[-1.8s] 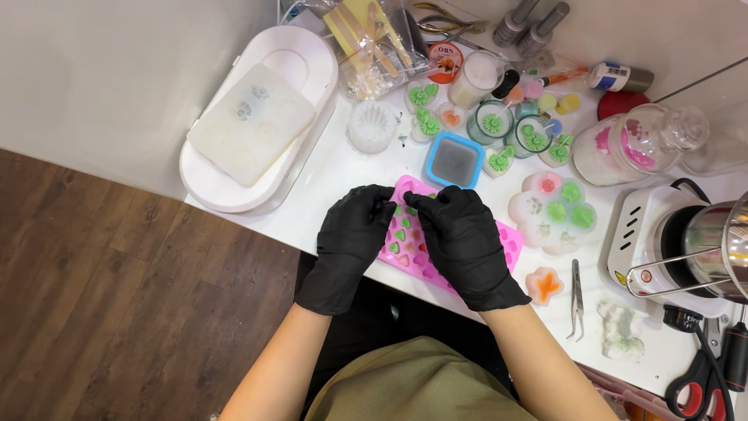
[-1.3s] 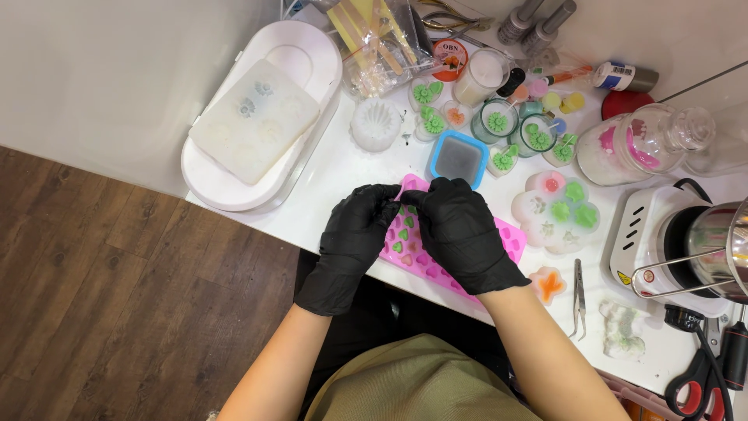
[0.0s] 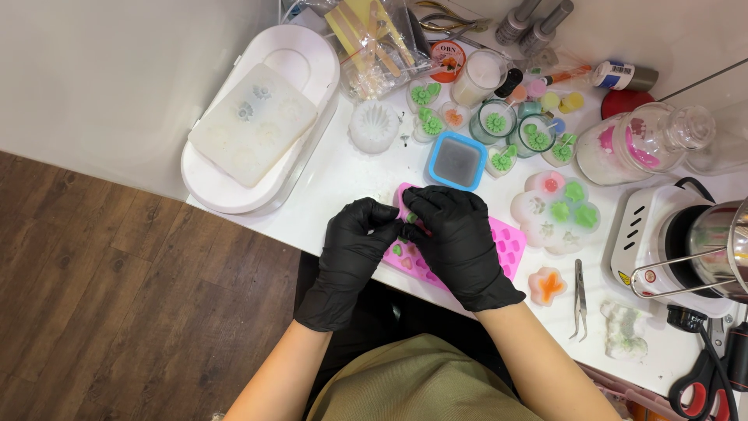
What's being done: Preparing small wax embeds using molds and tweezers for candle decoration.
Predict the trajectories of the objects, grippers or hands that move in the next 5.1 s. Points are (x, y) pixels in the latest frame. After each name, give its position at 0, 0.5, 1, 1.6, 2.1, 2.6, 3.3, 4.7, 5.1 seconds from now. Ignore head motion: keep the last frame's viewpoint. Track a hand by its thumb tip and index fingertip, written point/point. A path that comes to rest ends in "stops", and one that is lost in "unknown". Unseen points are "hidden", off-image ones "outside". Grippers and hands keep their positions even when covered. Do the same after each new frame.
small green wax piece: hidden (409, 213) (405, 212) (409, 210) (447, 236) (461, 247) (471, 248) hidden hidden
left hand: (396, 225)/(392, 215) (393, 219)/(389, 200) (391, 217)/(390, 198) (387, 214)/(387, 207) (403, 224)/(407, 199) (438, 257)/(449, 252) (455, 258)/(466, 251) (479, 293)/(483, 284) (472, 299)/(480, 293)
right hand: (405, 231)/(406, 197) (402, 228)/(406, 191) (400, 227)/(404, 188) (407, 218)/(405, 200) (445, 247)/(438, 218) (459, 264)/(465, 221) (472, 268)/(474, 225) (475, 301)/(480, 262) (474, 308)/(473, 272)

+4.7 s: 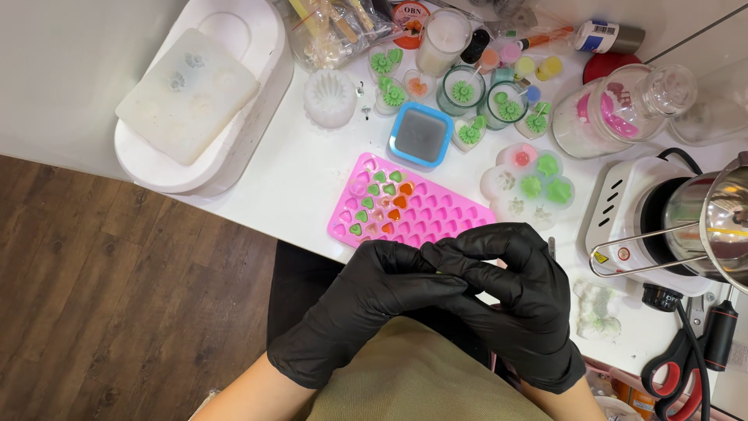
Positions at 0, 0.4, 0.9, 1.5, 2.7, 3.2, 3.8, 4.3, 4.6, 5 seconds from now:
left hand: (446, 290)/(454, 279) (439, 296)/(450, 289) (437, 301)/(444, 285) (434, 298)/(445, 284) (448, 299)/(463, 270) (444, 309)/(452, 294) (440, 298)/(454, 282) (431, 287)/(446, 276) (440, 299)/(457, 280) (447, 317)/(452, 292)
right hand: (445, 297)/(447, 256) (442, 305)/(437, 268) (442, 303)/(440, 273) (435, 302)/(437, 266) (443, 286)/(447, 255) (448, 313)/(424, 275) (451, 302)/(437, 261) (439, 295)/(438, 257) (433, 295)/(437, 261) (440, 305)/(434, 268)

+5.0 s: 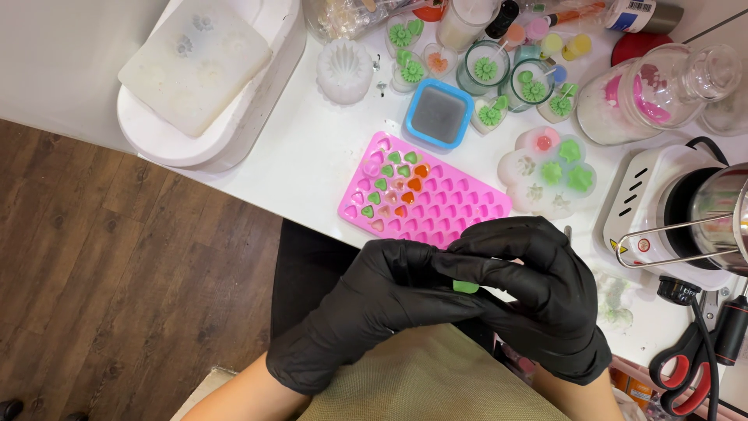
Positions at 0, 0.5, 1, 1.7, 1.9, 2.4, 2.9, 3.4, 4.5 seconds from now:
small green wax piece: (465, 285) (477, 292) (480, 292) (471, 289) (469, 288) (463, 286) hidden hidden hidden
left hand: (459, 310)/(465, 285) (478, 316)/(485, 288) (479, 315)/(483, 287) (464, 305)/(472, 285) (462, 303)/(470, 281) (455, 306)/(467, 280) (450, 306)/(453, 293) (446, 307)/(453, 291) (443, 284)/(459, 275)
right hand: (451, 298)/(448, 258) (459, 300)/(464, 264) (461, 298)/(466, 261) (457, 295)/(452, 262) (456, 294)/(457, 263) (447, 299)/(444, 267) (445, 313)/(441, 270) (452, 317)/(437, 282) (442, 301)/(432, 258)

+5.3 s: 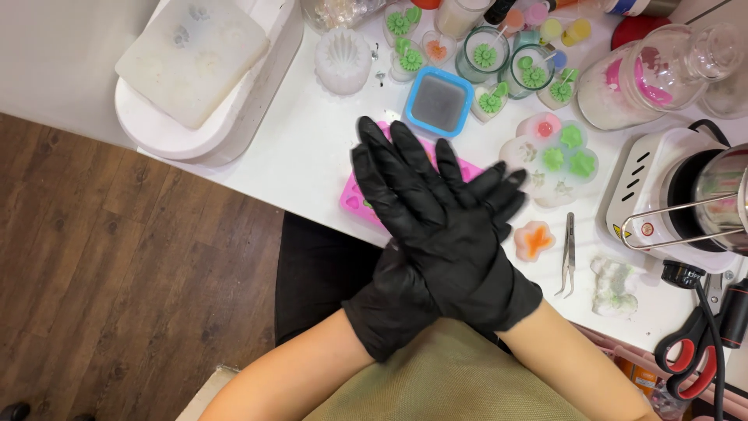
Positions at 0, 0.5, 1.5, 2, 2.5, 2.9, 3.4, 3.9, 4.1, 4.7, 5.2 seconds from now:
small green wax piece: hidden hidden hidden hidden hidden hidden hidden (429, 239) (436, 242) (446, 249) (456, 255)
left hand: (420, 192)/(478, 160) (404, 177)/(459, 138) (414, 191)/(466, 160) (406, 189)/(468, 166) (420, 188)/(486, 156) (414, 182)/(482, 154) (460, 188)/(492, 162) (404, 156)/(483, 146) (406, 149)/(501, 133) (443, 252)/(456, 244) (453, 268)/(473, 244)
right hand: (384, 255)/(366, 168) (376, 275)/(361, 176) (384, 254)/(360, 169) (385, 262)/(362, 176) (378, 268)/(359, 177) (372, 251)/(350, 172) (371, 264)/(349, 178) (598, 224)/(521, 127) (448, 263)/(438, 218) (442, 263)/(444, 221) (444, 273)/(442, 233)

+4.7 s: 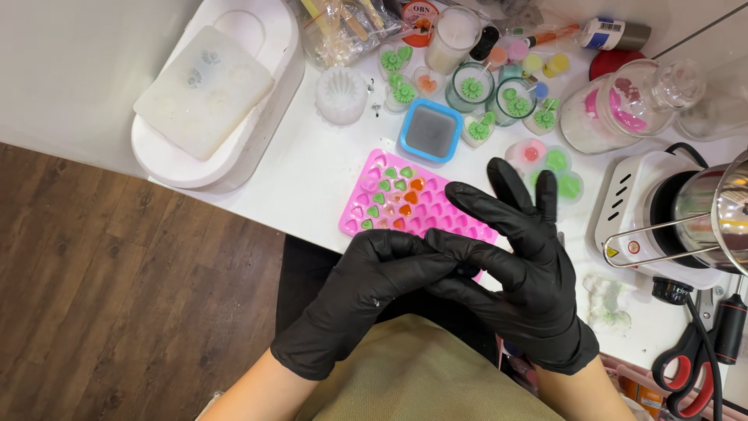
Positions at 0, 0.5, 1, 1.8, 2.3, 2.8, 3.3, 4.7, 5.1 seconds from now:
left hand: (438, 268)/(450, 261) (446, 283)/(465, 260) (446, 284)/(463, 264) (446, 283)/(460, 268) (443, 286)/(453, 274) (447, 290)/(463, 273) (445, 293)/(463, 274) (439, 292)/(447, 279) (434, 276)/(445, 268)
right hand: (436, 279)/(437, 239) (438, 288)/(434, 251) (438, 304)/(430, 256) (435, 304)/(428, 260) (437, 297)/(431, 262) (431, 298)/(433, 260) (437, 299)/(433, 260) (441, 295)/(431, 260) (429, 288)/(426, 253)

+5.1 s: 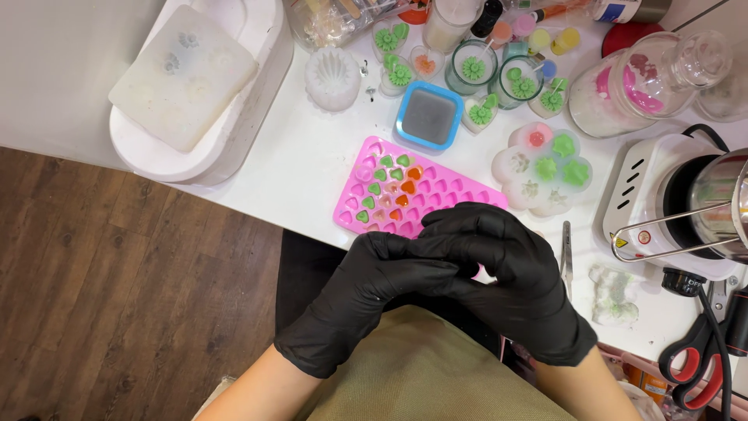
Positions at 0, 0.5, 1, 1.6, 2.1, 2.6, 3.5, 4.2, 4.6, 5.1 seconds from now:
small green wax piece: hidden (438, 260) hidden hidden hidden hidden (447, 250) (451, 259) (453, 265) (458, 257)
left hand: (438, 274)/(451, 265) (440, 277)/(449, 269) (443, 283)/(457, 268) (439, 277)/(451, 263) (439, 256)/(452, 249) (444, 253)/(457, 243) (441, 259)/(455, 252) (442, 263)/(448, 265) (444, 263)/(454, 262) (445, 257)/(462, 256)
right hand: (433, 286)/(430, 250) (435, 286)/(434, 243) (434, 289)/(435, 256) (441, 283)/(428, 249) (436, 268)/(427, 234) (438, 270)/(428, 233) (446, 270)/(439, 231) (444, 277)/(440, 239) (441, 284)/(442, 236) (443, 273)/(454, 240)

